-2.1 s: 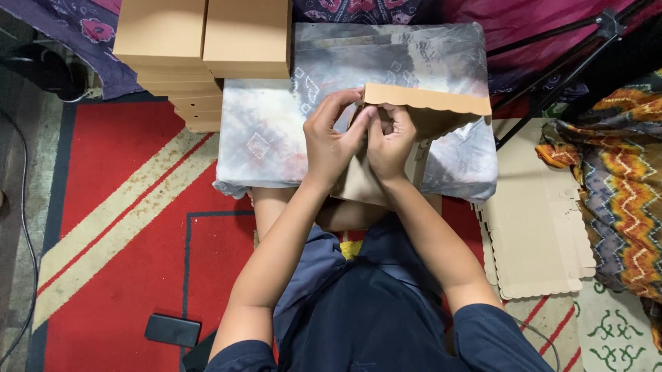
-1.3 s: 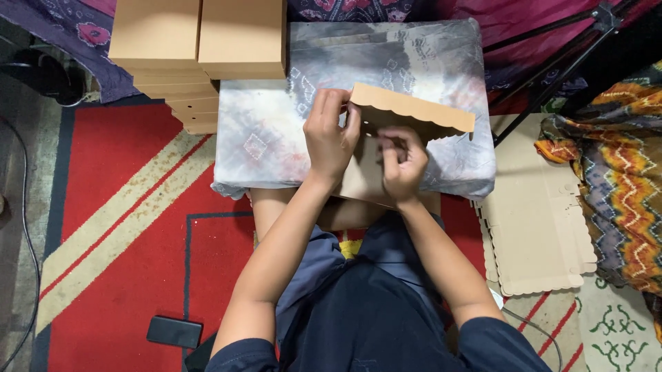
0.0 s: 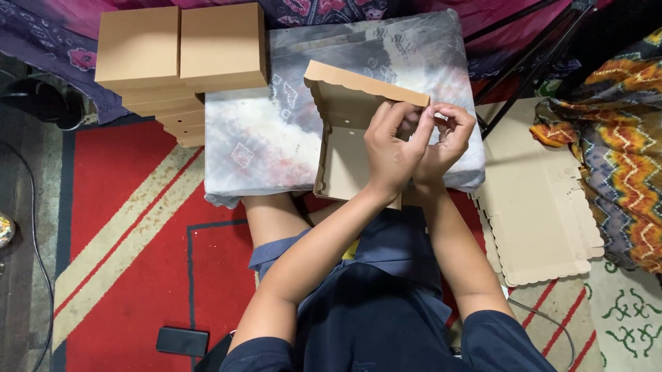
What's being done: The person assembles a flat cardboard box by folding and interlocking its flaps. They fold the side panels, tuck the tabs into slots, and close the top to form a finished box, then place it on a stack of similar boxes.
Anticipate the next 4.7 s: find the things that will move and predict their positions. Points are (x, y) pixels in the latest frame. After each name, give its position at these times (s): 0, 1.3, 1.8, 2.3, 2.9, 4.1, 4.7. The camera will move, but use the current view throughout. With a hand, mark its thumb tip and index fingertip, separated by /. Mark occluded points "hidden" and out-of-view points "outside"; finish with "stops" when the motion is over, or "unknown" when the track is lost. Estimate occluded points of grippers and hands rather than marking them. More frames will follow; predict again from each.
left hand: (429, 112)/(422, 115) (423, 101)/(421, 100) (424, 107)/(425, 103) (425, 95)/(424, 97) (422, 104)/(422, 102) (419, 109)/(425, 102) (421, 114)/(427, 109)
right hand: (429, 108)/(441, 111) (427, 112)/(427, 114) (429, 111)/(430, 116) (423, 107)/(434, 103) (445, 94)/(442, 99) (430, 103)/(432, 105) (436, 103)/(438, 109)

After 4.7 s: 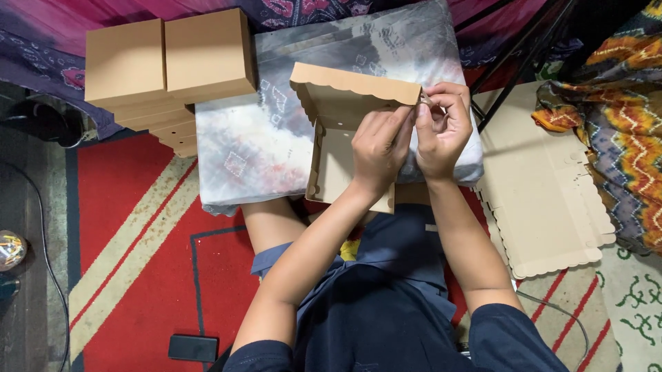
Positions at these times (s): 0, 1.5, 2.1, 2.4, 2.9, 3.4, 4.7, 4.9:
brown cardboard box with scalloped lid: (354, 136) (356, 131) (363, 138) (359, 125) (363, 129) (361, 112) (358, 132) (357, 132)
left hand: (408, 113)/(413, 107) (409, 108)/(410, 103) (358, 132)/(350, 124) (300, 90)/(298, 53) (325, 104)/(307, 81) (304, 100)/(315, 94) (336, 169)/(312, 157) (332, 154)/(307, 130)
right hand: (423, 101)/(425, 107) (420, 110)/(423, 109) (429, 96)/(434, 104) (431, 70)/(431, 72) (392, 105)/(405, 68) (409, 79)/(400, 84) (401, 155)/(409, 143) (403, 144)/(411, 118)

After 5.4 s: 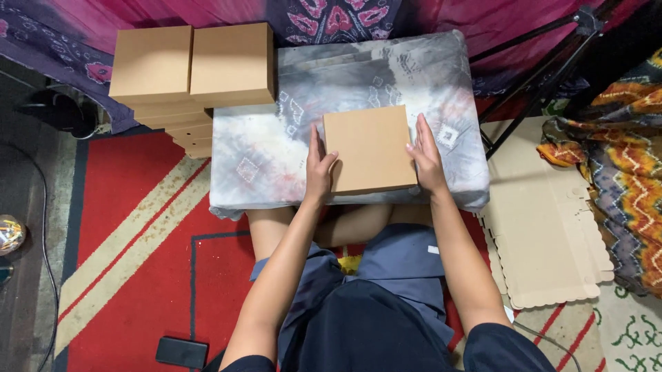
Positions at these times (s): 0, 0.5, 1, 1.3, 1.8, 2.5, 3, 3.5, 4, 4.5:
brown cardboard box with scalloped lid: (369, 150) (370, 150) (370, 150) (370, 152) (339, 116) (175, 49) (127, 58) (126, 58) (158, 54) (158, 54)
left hand: (337, 152)/(312, 122) (330, 146)/(314, 124) (318, 149)/(312, 127) (333, 161)/(315, 139) (305, 149)/(286, 124) (119, 51)/(120, 41) (71, 54)/(82, 57) (64, 54)/(72, 61) (266, 107)/(263, 87) (352, 168)/(348, 149)
right hand: (407, 147)/(422, 114) (411, 140)/(411, 116) (422, 138)/(418, 116) (418, 150)/(415, 129) (389, 129)/(385, 104) (228, 52)/(226, 19) (166, 65)/(169, 30) (169, 63)/(178, 31) (300, 109)/(311, 80) (377, 164)/(385, 143)

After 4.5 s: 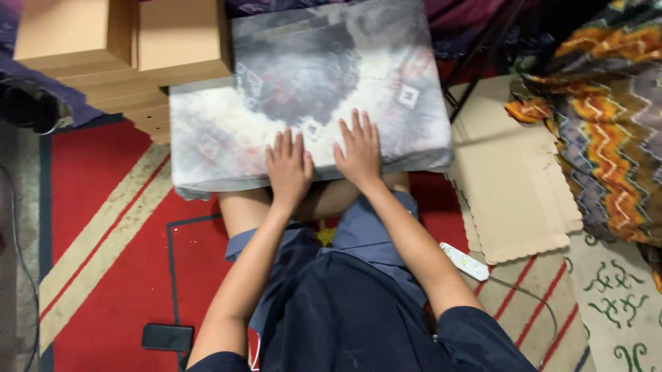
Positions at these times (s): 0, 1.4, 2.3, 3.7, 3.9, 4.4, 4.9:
flat die-cut cardboard box blank: (510, 174) (504, 167) (512, 168) (436, 179) (370, 140) (320, 147) (320, 153)
left hand: (308, 154)/(301, 135) (474, 186)/(459, 172) (485, 199)/(479, 193) (305, 229)/(303, 192) (268, 214)/(251, 184) (234, 247)/(201, 255) (309, 154)/(299, 126)
right hand: (335, 146)/(340, 122) (530, 181)/(559, 176) (581, 181)/(586, 177) (565, 91)/(555, 61) (421, 48)/(410, 38) (336, 97)/(328, 84) (325, 153)/(330, 127)

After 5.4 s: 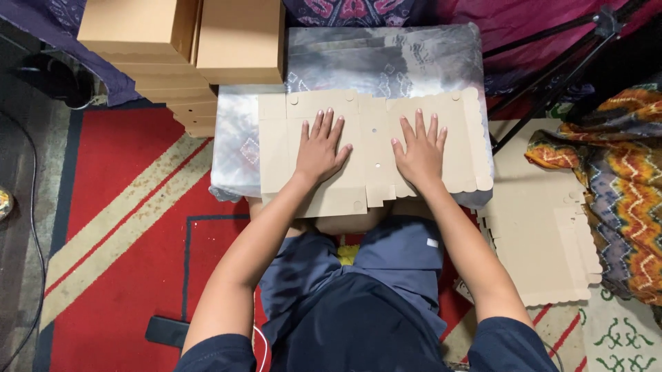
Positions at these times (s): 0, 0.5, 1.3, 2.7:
flat die-cut cardboard box blank: (374, 151) (384, 142) (389, 142) (414, 120)
left hand: (352, 147)/(343, 119) (327, 137)/(329, 116) (316, 152)/(314, 133) (321, 192)/(320, 152)
right hand: (394, 141)/(403, 120) (380, 140)/(392, 118) (400, 143)/(404, 124) (331, 181)/(323, 156)

